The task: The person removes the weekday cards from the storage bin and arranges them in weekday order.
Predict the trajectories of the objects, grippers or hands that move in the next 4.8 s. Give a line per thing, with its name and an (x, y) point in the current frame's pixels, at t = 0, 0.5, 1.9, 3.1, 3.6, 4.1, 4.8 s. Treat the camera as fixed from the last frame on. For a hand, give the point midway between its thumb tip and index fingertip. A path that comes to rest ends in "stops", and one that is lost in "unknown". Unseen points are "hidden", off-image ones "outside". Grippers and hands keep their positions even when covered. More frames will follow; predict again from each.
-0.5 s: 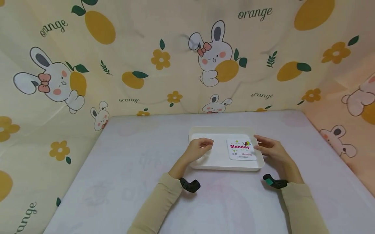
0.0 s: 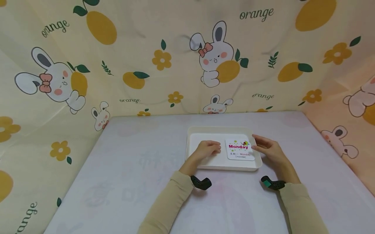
Monday card: (240, 150) (240, 150) (244, 149) (242, 147) (238, 143) (230, 138) (222, 132)
left hand: (223, 146) (227, 145) (233, 146) (230, 146) (229, 142) (225, 139) (215, 131)

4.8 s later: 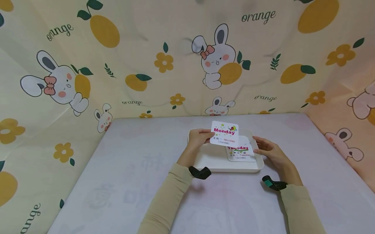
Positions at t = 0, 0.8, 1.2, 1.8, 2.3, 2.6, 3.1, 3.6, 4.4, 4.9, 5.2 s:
Monday card: (224, 134) (203, 128) (192, 126) (177, 125) (163, 127) (155, 128) (147, 130) (138, 133) (127, 139) (123, 141) (123, 141)
left hand: (217, 132) (195, 126) (185, 125) (170, 125) (157, 127) (149, 128) (141, 129) (132, 132) (121, 139) (117, 140) (117, 140)

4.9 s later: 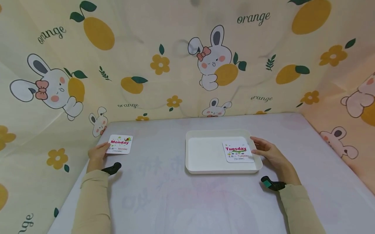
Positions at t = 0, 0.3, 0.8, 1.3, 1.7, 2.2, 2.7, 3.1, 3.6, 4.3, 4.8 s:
left hand: (113, 143) (113, 144) (110, 147) (109, 148) (107, 146) (119, 140) (147, 137) (173, 139) (196, 144) (219, 150) (225, 151)

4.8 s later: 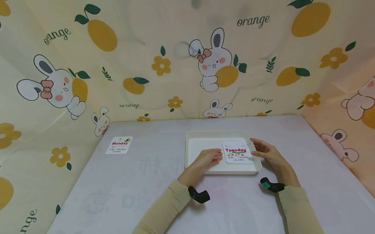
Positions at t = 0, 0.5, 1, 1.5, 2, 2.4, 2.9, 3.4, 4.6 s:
Tuesday card: (237, 153) (237, 153) (238, 153) (239, 151) (239, 150) (240, 148) (236, 144) (225, 139) (188, 131)
left hand: (225, 152) (227, 151) (230, 151) (231, 152) (232, 151) (234, 151) (227, 147) (216, 142) (178, 133)

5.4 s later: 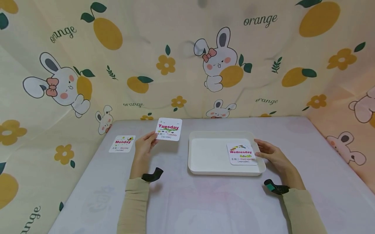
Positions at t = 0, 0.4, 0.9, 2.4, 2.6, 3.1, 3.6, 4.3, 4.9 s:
Tuesday card: (168, 129) (161, 131) (154, 136) (148, 143) stops
left hand: (160, 132) (153, 134) (147, 140) (140, 147) (139, 147) (139, 146) (152, 142) (184, 142) (205, 146)

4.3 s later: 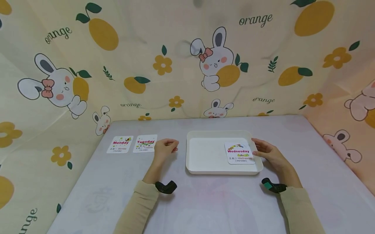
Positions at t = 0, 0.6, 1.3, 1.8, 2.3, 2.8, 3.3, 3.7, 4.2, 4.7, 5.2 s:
left hand: (181, 142) (202, 146) (218, 151) (225, 153) (228, 154) (230, 154) (230, 152) (232, 152) (234, 152) (234, 153) (232, 150)

